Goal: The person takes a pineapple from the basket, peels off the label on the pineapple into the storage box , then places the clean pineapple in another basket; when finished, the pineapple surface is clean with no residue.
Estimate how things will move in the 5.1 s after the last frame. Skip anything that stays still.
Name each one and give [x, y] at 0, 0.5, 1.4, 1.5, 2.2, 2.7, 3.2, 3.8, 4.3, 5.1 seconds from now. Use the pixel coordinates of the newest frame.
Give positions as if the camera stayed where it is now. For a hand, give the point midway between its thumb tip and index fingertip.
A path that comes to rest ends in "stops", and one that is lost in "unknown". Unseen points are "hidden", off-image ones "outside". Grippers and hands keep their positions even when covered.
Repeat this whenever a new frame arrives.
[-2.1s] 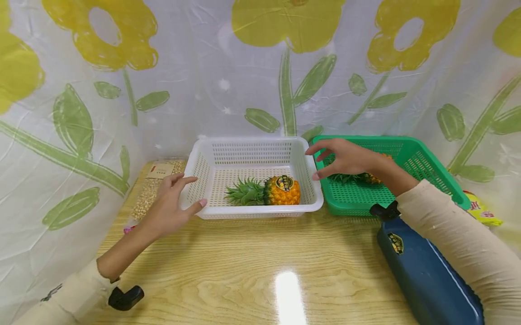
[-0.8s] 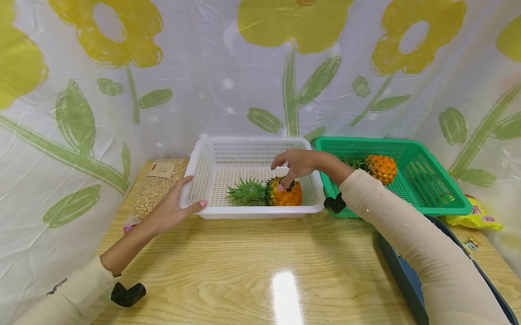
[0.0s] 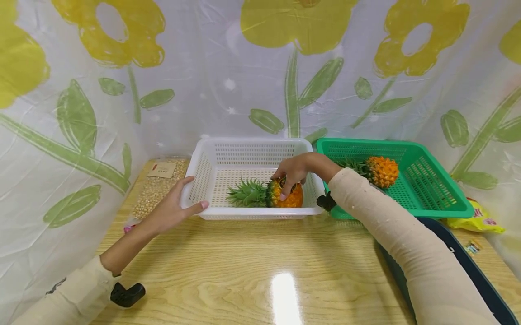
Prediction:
pineapple with green crown: [274, 193] [273, 193] [272, 193] [272, 193] [273, 182] [277, 180] [280, 189] [281, 200] [279, 226] [280, 257]
round black and yellow label: [283, 182] [282, 182] [281, 180] [280, 178] [285, 170] [293, 169] [298, 179] [303, 191] [304, 217] [302, 248]
right hand: [268, 187] [269, 190] [268, 188] [267, 186] [268, 177] [273, 176] [277, 184] [280, 195] [279, 220] [279, 251]

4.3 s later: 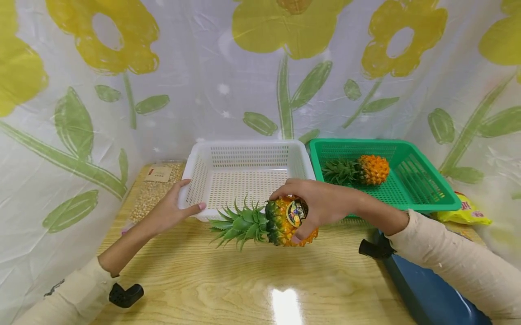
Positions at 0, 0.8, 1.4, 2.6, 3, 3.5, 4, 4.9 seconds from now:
pineapple with green crown: [274, 223] [275, 253] [274, 263] [273, 261] stops
round black and yellow label: [296, 213] [296, 244] [294, 255] [293, 250] stops
left hand: [192, 190] [191, 190] [192, 189] [188, 184] [205, 194] [238, 226] [257, 248] [259, 257]
right hand: [273, 218] [274, 248] [275, 260] [276, 251] [275, 251] [276, 250] [276, 251] [279, 247]

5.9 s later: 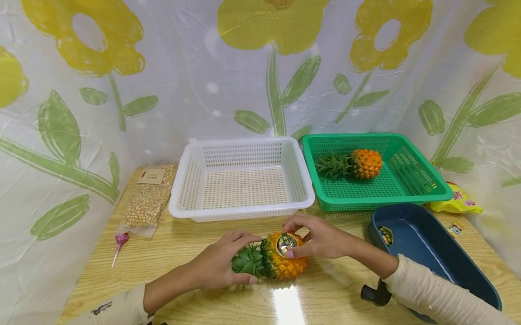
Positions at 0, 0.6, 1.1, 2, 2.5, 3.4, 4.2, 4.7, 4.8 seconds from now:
round black and yellow label: [287, 245] [286, 244] [286, 245] [333, 238] [370, 234] [405, 255] [403, 260] stops
right hand: [278, 242] [281, 238] [283, 243] [326, 232] [360, 224] [395, 244] [391, 243] [380, 221] [372, 220]

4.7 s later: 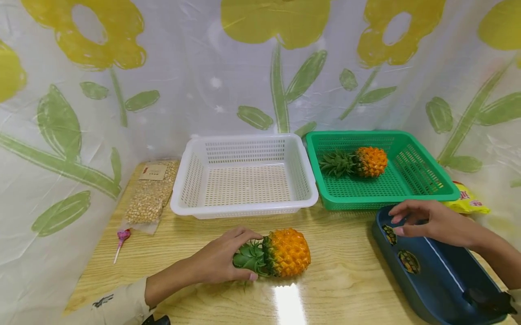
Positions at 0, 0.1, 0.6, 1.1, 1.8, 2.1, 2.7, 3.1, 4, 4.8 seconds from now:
pineapple with green crown: [274, 255] [275, 255] [274, 255] [274, 255] [274, 254] [273, 255] [272, 254] [273, 253] [299, 247] [337, 225]
left hand: [256, 254] [255, 254] [255, 253] [255, 253] [254, 253] [254, 253] [255, 253] [253, 250] [236, 218] [227, 198]
right hand: [385, 221] [377, 220] [324, 232] [292, 240] [273, 245] [266, 248] [267, 250] [272, 249] [297, 242] [333, 219]

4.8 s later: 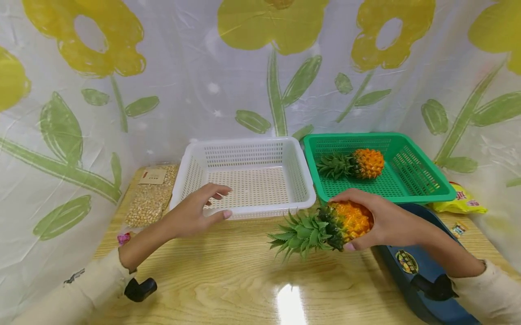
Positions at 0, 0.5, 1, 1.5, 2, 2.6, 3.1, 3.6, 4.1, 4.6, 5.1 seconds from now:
pineapple with green crown: [334, 226] [352, 199] [359, 180] [364, 173] [370, 170] [375, 171] [375, 175] [372, 180] [370, 183] stops
left hand: [226, 201] [224, 205] [224, 211] stops
right hand: [330, 220] [349, 193] [354, 177] [359, 168] [363, 164] [369, 164] [368, 167] [363, 171] [360, 174] stops

